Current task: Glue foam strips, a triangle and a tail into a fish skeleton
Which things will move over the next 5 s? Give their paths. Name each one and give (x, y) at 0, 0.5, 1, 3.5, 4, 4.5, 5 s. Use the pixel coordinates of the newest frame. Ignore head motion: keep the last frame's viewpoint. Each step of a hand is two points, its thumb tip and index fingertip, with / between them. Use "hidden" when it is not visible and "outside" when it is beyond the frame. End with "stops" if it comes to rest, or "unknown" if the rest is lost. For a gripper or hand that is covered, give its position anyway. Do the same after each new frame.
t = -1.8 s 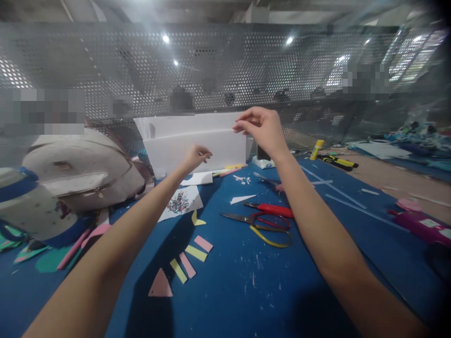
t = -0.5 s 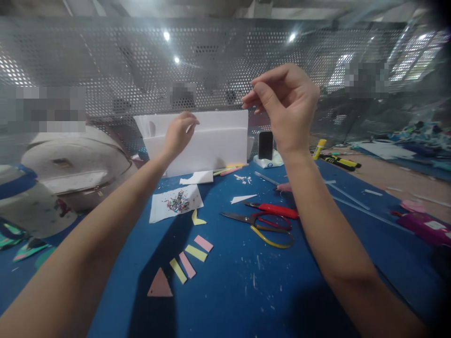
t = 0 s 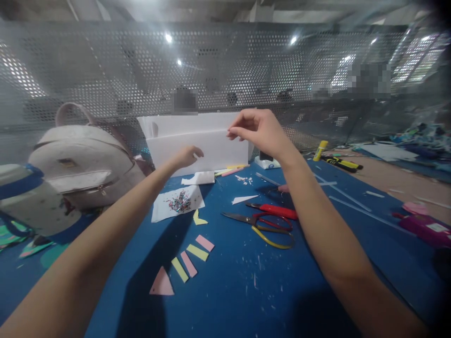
left hand: (209, 156)/(209, 152) (219, 156)/(215, 163) (158, 173)/(167, 175) unknown
right hand: (231, 130)/(231, 133) (221, 153)/(219, 155) (210, 167)/(207, 171) (210, 231)/(206, 235) (209, 234)/(206, 238) (208, 234)/(205, 238) (209, 233)/(191, 218)

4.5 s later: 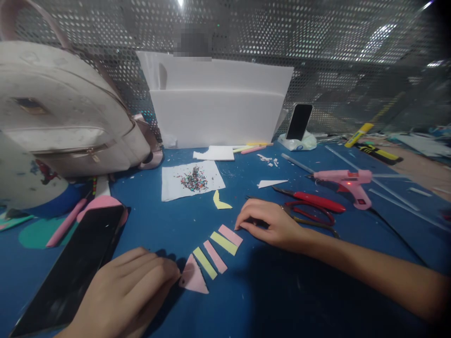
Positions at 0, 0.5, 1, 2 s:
pink foam strip: (230, 235) (230, 235) (230, 235) (240, 243)
right hand: (242, 225)/(237, 229) (243, 224)/(222, 204) (239, 232)/(224, 224) (250, 269)/(228, 225)

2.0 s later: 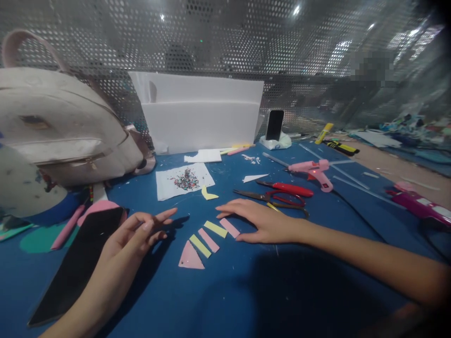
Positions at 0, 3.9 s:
pink foam strip: (209, 240) (220, 231)
right hand: (237, 242)/(217, 209) (219, 249)/(205, 207)

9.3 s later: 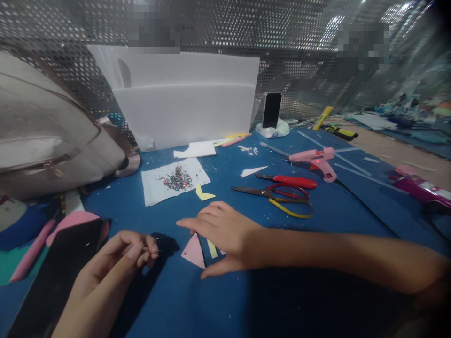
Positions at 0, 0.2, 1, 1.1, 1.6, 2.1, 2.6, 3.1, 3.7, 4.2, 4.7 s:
pink foam strip: (223, 252) (223, 252) (223, 252) (223, 252) (223, 252) (223, 252) (223, 252) (223, 252) (223, 252) (220, 238) (217, 240)
yellow V-shaped foam tail: (203, 195) (203, 195) (201, 196) (202, 195) (245, 213) (258, 224) (256, 226) hidden hidden hidden hidden
right hand: (200, 273)/(180, 225) (198, 276)/(180, 224) (210, 200)/(213, 196) (211, 199)/(214, 196) (257, 215)/(259, 216) (270, 232)/(278, 229) (261, 240)/(249, 218) (225, 268)/(210, 227) (212, 265)/(204, 229) (225, 262)/(215, 226) (224, 261)/(211, 226)

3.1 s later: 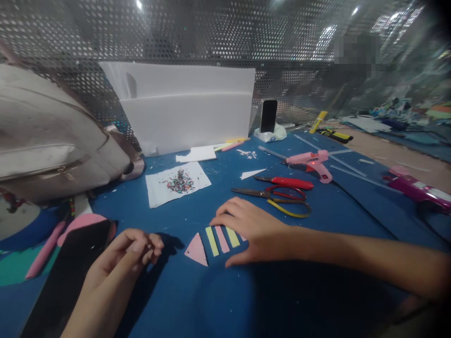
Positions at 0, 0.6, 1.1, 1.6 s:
right hand: (227, 264)/(212, 226) (215, 262)/(206, 228) (226, 259)/(216, 225) (225, 258)/(213, 226)

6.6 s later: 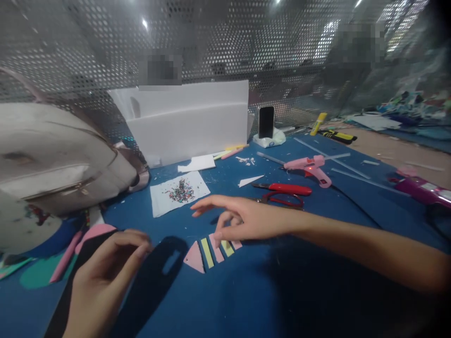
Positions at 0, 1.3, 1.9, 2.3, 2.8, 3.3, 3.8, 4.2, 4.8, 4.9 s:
scissors with red and yellow handles: (276, 200) (276, 200) (276, 200) (276, 200) (276, 200) (276, 200) (276, 200) (269, 203) (313, 203) (322, 192)
left hand: (151, 244)/(145, 249) (186, 259)/(189, 259) (183, 262)/(187, 259) (186, 256)/(186, 254) (175, 215)/(179, 206) (222, 189)/(217, 192) (218, 188)/(215, 189) (211, 180)/(208, 178) (198, 169)/(195, 170) (201, 170)/(199, 171)
right hand: (214, 240)/(190, 213) (255, 220)/(253, 223) (256, 221)/(256, 224) (257, 219)/(257, 224) (244, 203)/(242, 206) (230, 191)/(228, 193) (249, 186)/(247, 179) (286, 210)/(285, 203) (320, 213)/(327, 211) (334, 210)/(330, 219)

